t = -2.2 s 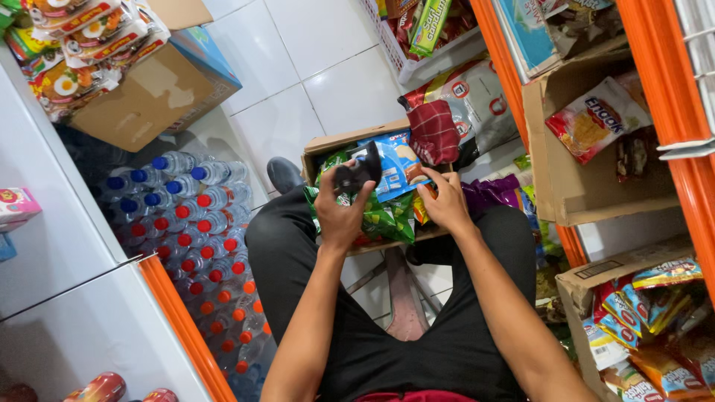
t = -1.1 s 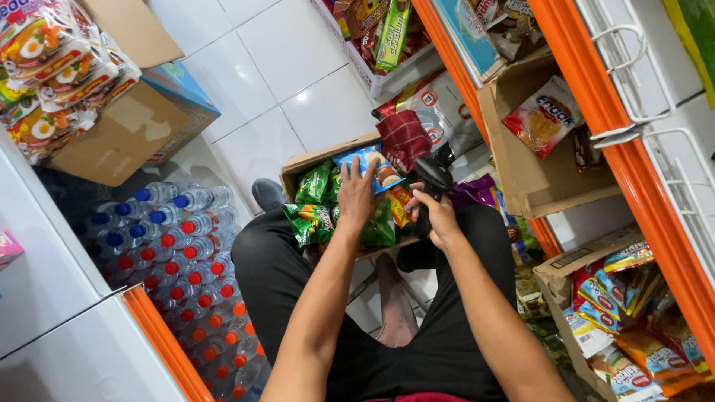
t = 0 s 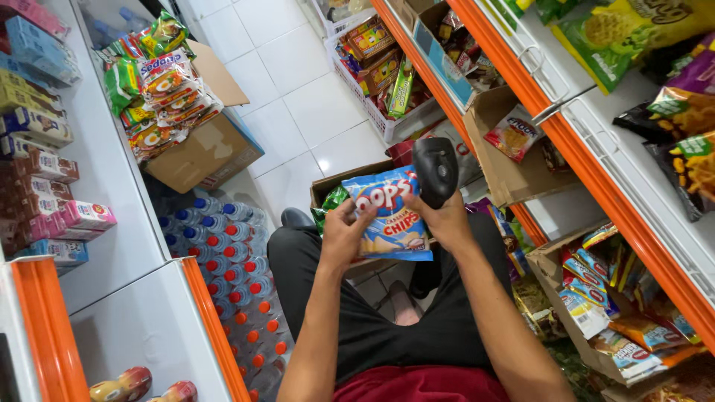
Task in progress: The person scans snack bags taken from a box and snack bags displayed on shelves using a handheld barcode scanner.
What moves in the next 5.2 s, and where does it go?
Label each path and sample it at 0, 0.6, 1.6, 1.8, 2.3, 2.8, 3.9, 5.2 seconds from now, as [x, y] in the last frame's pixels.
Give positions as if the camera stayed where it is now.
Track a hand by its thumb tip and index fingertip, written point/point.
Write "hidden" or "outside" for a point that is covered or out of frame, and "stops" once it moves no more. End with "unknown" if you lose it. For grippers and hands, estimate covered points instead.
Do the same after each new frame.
black handheld barcode scanner: [435, 171] [424, 191] [447, 217] [426, 244] [418, 247] [417, 245] [498, 106] outside
blue Oops chips bag: [387, 214] [380, 204] [365, 166] [366, 165] [372, 166] [371, 168] [431, 73] outside
left hand: [374, 208]/[375, 198] [395, 234]/[366, 185] [386, 221]/[365, 182] [383, 217]/[362, 179] [388, 220]/[366, 181] [388, 221]/[368, 183] [430, 140]/[402, 94] outside
right hand: [404, 199]/[415, 188] [401, 212]/[401, 204] [430, 242]/[436, 232] [407, 268]/[412, 259] [400, 270]/[406, 256] [397, 271]/[403, 266] [457, 136]/[467, 121] outside

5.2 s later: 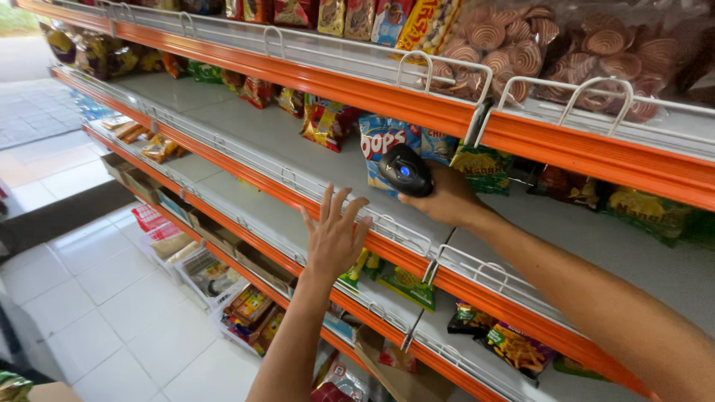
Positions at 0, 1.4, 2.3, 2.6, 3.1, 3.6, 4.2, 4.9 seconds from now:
black handheld barcode scanner: [406, 171] [379, 152] [321, 398] outside outside outside outside outside
blue Oops chips bag: [388, 147] [369, 114] hidden hidden hidden hidden hidden hidden
left hand: [370, 218]/[366, 201] [369, 210]/[353, 180] outside outside outside outside outside outside
right hand: [400, 199]/[408, 172] [382, 169]/[386, 149] outside/[326, 401] outside outside outside outside outside

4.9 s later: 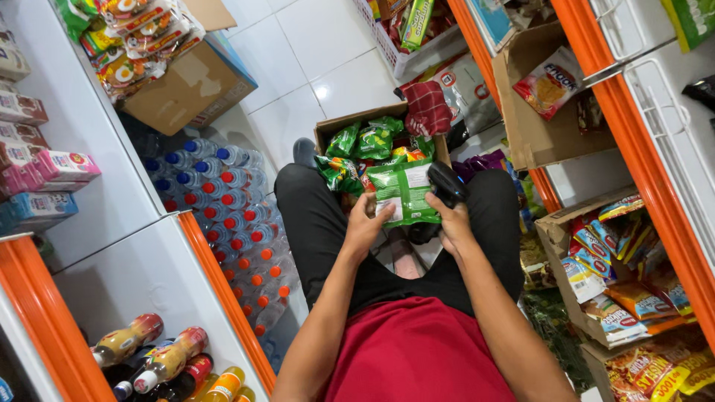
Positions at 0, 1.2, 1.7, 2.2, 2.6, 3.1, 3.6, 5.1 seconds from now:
black handheld barcode scanner: [446, 184] [432, 186] [429, 184] [438, 177] [473, 175] [476, 171] [507, 154] [563, 178]
green Maxi Corn bag: [340, 174] [332, 163] [350, 169] [380, 182] [412, 187] [407, 182] [428, 166] [484, 174]
green snack bag with white label: [402, 194] [385, 170] [385, 170] hidden hidden hidden hidden hidden
left hand: [393, 208]/[386, 195] [347, 187]/[356, 160] [356, 190]/[345, 162] [363, 187]/[357, 169] [413, 203]/[402, 179] [397, 194]/[397, 178] [415, 220]/[406, 165] [458, 241]/[460, 167]
right hand: [426, 201]/[430, 187] [422, 190]/[417, 188] [422, 191]/[416, 187] [428, 194]/[421, 183] [436, 196]/[451, 179] [430, 206]/[447, 171] [472, 179]/[485, 156] [497, 204]/[525, 174]

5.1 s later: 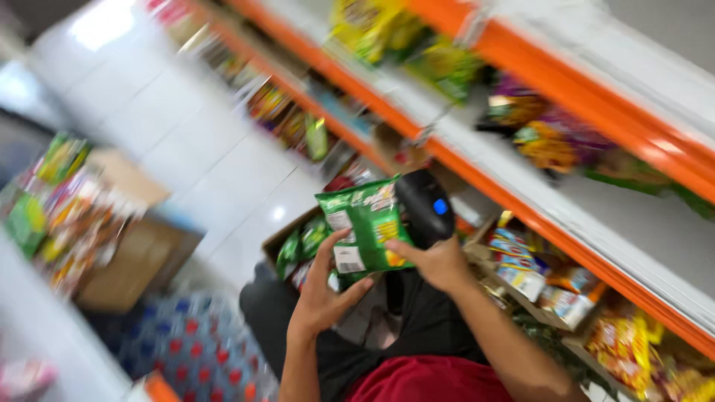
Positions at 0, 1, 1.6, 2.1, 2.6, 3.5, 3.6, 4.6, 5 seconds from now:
black handheld barcode scanner: [426, 208] outside outside outside [377, 220] [358, 269] [360, 267] [396, 236] [370, 260]
green Maxi Corn bag: [365, 227] outside outside outside hidden hidden hidden hidden hidden
left hand: [371, 283]/[349, 228] outside outside outside [360, 237]/[357, 223] [330, 279]/[310, 259] [325, 277]/[305, 259] [328, 263]/[325, 260] [346, 278]/[334, 263]
right hand: [391, 244]/[402, 214] [677, 48]/[697, 1] outside outside [362, 240]/[363, 228] [356, 283]/[359, 276] [356, 282]/[359, 274] [377, 251]/[384, 242] [366, 274]/[371, 266]

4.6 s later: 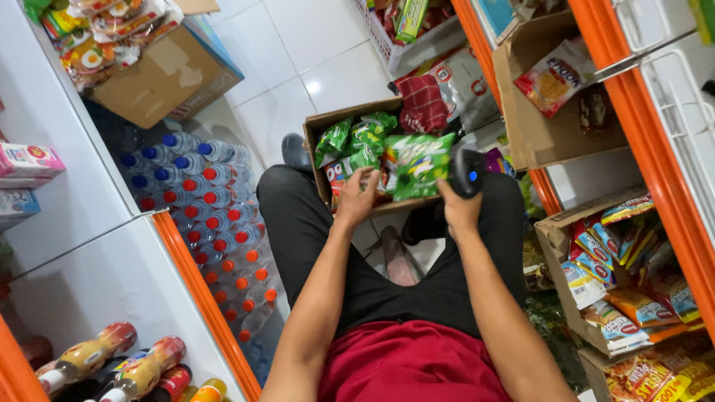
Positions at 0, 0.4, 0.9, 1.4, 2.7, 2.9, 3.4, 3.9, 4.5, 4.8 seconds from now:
black handheld barcode scanner: [466, 172] [418, 186] [422, 179] [415, 182] [408, 183] [410, 181] [434, 149] [387, 147] [427, 150] [439, 148]
green snack bag with white label: [362, 165] [365, 170] [369, 171] hidden [357, 149] [348, 147] [339, 133] [334, 123] [330, 131] [330, 131]
green snack bag with white lettering: [419, 165] [397, 177] [387, 169] [387, 169] [387, 169] [384, 167] [389, 138] [360, 120] stops
orange snack bag: [412, 158] [412, 158] [412, 158] [412, 158] [412, 158] [412, 158] [412, 158] [412, 158] [401, 143] [393, 149]
left hand: [378, 173]/[373, 168] [386, 195]/[377, 174] [357, 164]/[352, 146] [374, 171]/[353, 169] [357, 159]/[350, 137] [342, 147]/[339, 128] [333, 132]/[326, 119] [336, 131]/[326, 121] [403, 157]/[402, 145] [386, 165]/[389, 138]
right hand: [437, 181]/[447, 174] [409, 199]/[416, 193] [411, 189]/[423, 182] [405, 193]/[414, 183] [397, 197]/[400, 192] [398, 194]/[402, 188] [413, 161]/[417, 146] [372, 160]/[374, 154] [413, 159]/[413, 158] [425, 160]/[427, 160]

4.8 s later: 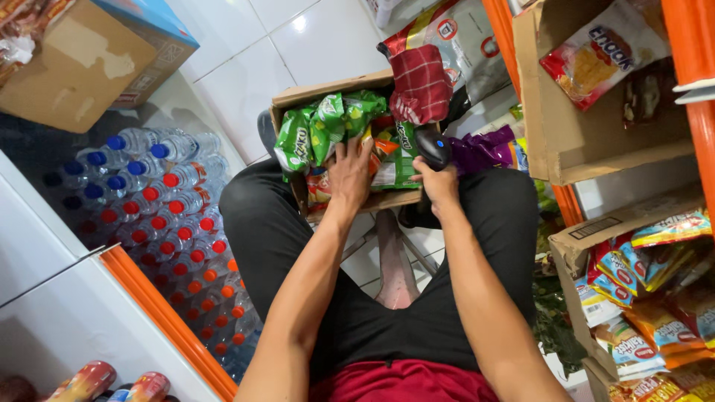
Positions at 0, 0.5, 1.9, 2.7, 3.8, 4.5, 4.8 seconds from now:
black handheld barcode scanner: [432, 147] [432, 150] [418, 163] [416, 163] [525, 263] [531, 309] [450, 345]
green snack bag with white label: [295, 143] [295, 143] [295, 143] [297, 161] [384, 263] [374, 291] [357, 279]
orange snack bag: [378, 150] [370, 153] [389, 178] [397, 184] stops
left hand: [368, 170]/[371, 140] [356, 160]/[352, 131] [378, 184]/[358, 171] [318, 164]/[316, 173] [340, 275]/[261, 214] [362, 324]/[316, 274] [359, 311]/[314, 278]
right hand: [416, 163]/[418, 161] [414, 165]/[417, 162] [402, 187]/[412, 176] [396, 177]/[411, 164] [452, 275]/[476, 261] [476, 326]/[481, 302] [415, 372]/[421, 365]

